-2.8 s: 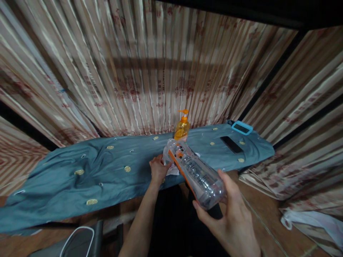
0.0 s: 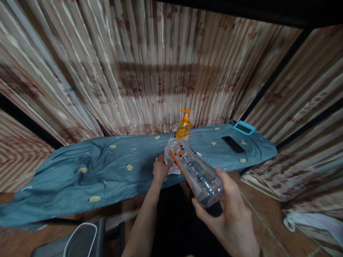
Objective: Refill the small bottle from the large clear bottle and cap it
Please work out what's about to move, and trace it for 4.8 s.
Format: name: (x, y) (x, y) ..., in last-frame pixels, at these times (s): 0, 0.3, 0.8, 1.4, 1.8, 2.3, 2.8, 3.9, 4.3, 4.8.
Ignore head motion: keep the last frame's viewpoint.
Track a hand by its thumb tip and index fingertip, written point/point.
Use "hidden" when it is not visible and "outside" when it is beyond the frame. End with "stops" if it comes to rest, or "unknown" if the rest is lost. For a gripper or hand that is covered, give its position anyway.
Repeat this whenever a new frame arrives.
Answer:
right hand: (200, 195)/(218, 169) (200, 195)/(218, 170) (200, 195)/(218, 169) (201, 195)/(220, 169) (201, 195)/(220, 168) (202, 195)/(221, 168) (202, 195)/(221, 169) (199, 195)/(221, 168) (199, 196)/(227, 166) (200, 194)/(224, 166)

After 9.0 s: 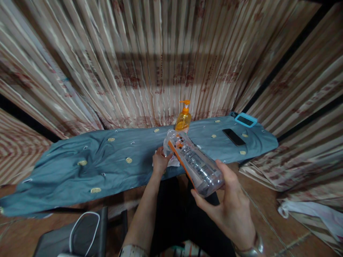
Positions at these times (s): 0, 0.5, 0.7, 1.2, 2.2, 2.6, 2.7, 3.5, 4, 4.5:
large clear bottle with orange label: (196, 165) (196, 164) (197, 164) (197, 164) (199, 165) (201, 165) (202, 165) stops
right hand: (197, 188)/(219, 161) (198, 187)/(220, 161) (198, 186)/(220, 161) (199, 186)/(221, 162) (197, 190)/(227, 162) (201, 189)/(234, 161) (202, 188)/(235, 160) (205, 183)/(237, 156) (206, 182)/(233, 157) (206, 183)/(233, 156)

